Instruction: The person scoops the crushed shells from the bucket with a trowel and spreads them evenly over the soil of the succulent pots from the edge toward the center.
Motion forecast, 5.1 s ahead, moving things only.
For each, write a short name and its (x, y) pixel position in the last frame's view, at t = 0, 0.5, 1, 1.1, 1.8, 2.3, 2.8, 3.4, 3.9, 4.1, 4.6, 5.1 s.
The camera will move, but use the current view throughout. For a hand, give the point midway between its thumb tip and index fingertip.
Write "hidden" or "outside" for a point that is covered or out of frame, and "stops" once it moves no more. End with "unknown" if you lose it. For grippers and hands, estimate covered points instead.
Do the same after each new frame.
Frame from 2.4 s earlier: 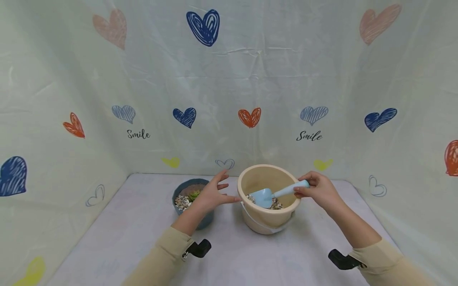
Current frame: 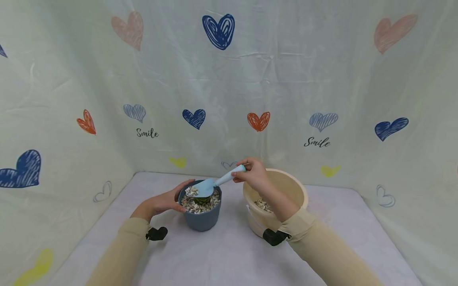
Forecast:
light blue plastic trowel: (217, 183) (213, 184) (211, 181) (210, 182) (209, 181) (210, 180) (219, 180) (249, 179) (280, 176) (287, 180) (285, 191) (288, 196)
left hand: (188, 196) (188, 198) (188, 198) (188, 198) (188, 200) (189, 202) (188, 202) (200, 190) (235, 197) (243, 198) (252, 192) (252, 192)
right hand: (231, 170) (224, 170) (220, 167) (219, 167) (216, 166) (215, 166) (228, 165) (264, 168) (301, 171) (308, 174) (300, 187) (296, 191)

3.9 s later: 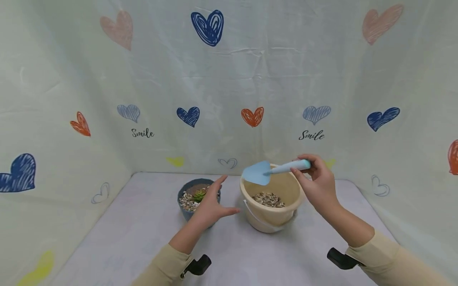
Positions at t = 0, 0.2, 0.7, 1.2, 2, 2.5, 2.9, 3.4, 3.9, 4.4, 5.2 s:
light blue plastic trowel: (274, 170) (281, 174) (280, 185) (284, 190) (277, 190) (270, 192) (269, 194) (270, 194) (272, 192) (275, 189) (280, 189)
left hand: (231, 193) (239, 193) (248, 188) stops
right hand: (295, 165) (301, 168) (295, 180) (291, 185) (282, 187) (276, 191) (276, 195) (277, 192) (278, 184) (286, 175) (298, 177)

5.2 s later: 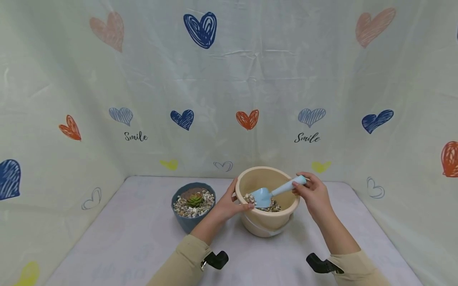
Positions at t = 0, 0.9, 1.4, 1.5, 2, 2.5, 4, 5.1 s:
light blue plastic trowel: (276, 192) (278, 186) (247, 181) (239, 181) (214, 184) (206, 186) (201, 184) (201, 181)
left hand: (242, 191) (234, 192) (201, 183) (194, 183) (174, 191) (179, 201) (184, 200) (186, 201)
right hand: (293, 180) (302, 177) (269, 169) (260, 169) (230, 171) (219, 172) (206, 170) (204, 166)

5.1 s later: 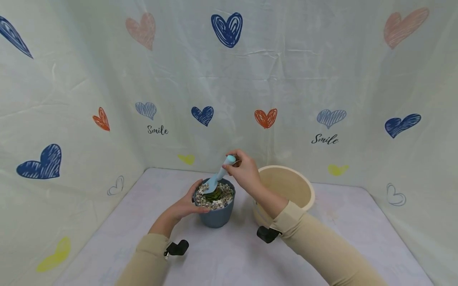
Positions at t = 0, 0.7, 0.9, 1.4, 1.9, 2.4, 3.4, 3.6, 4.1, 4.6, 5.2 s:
light blue plastic trowel: (219, 176) (219, 174) (220, 173) (226, 171) (250, 170) (283, 169) (296, 193) (294, 194) (291, 195) stops
left hand: (202, 194) (203, 197) (203, 197) (203, 198) (210, 186) (242, 189) (261, 188) (260, 189) unknown
right hand: (222, 161) (221, 160) (222, 159) (230, 157) (260, 157) (298, 159) (303, 186) (302, 187) (297, 190) stops

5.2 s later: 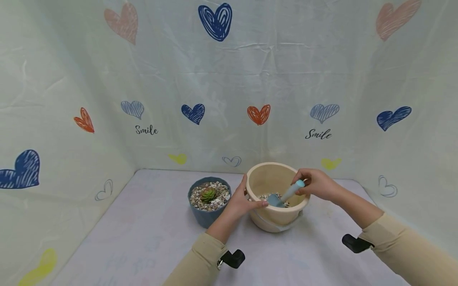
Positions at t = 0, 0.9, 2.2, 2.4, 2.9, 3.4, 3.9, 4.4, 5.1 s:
light blue plastic trowel: (286, 195) (284, 194) (286, 173) (279, 168) (251, 169) (230, 175) (224, 175) (220, 176) (217, 173)
left hand: (254, 188) (253, 190) (214, 174) (206, 173) (196, 181) (195, 190) (198, 191) stops
right hand: (294, 190) (298, 184) (309, 163) (302, 159) (271, 158) (245, 164) (235, 163) (227, 162) (220, 158)

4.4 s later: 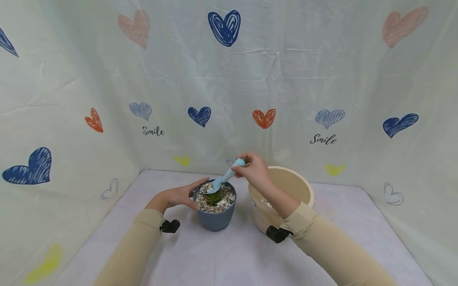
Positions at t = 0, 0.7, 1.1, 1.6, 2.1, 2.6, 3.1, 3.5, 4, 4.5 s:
light blue plastic trowel: (225, 178) (222, 175) (225, 175) (226, 175) (233, 173) (258, 171) (287, 170) (293, 188) (296, 199) (300, 203)
left hand: (201, 194) (202, 196) (202, 199) (202, 199) (201, 200) (200, 201) (197, 204) (192, 207) (190, 213) (187, 215)
right hand: (231, 164) (225, 160) (227, 160) (228, 161) (239, 159) (267, 159) (301, 160) (304, 177) (301, 192) (303, 197)

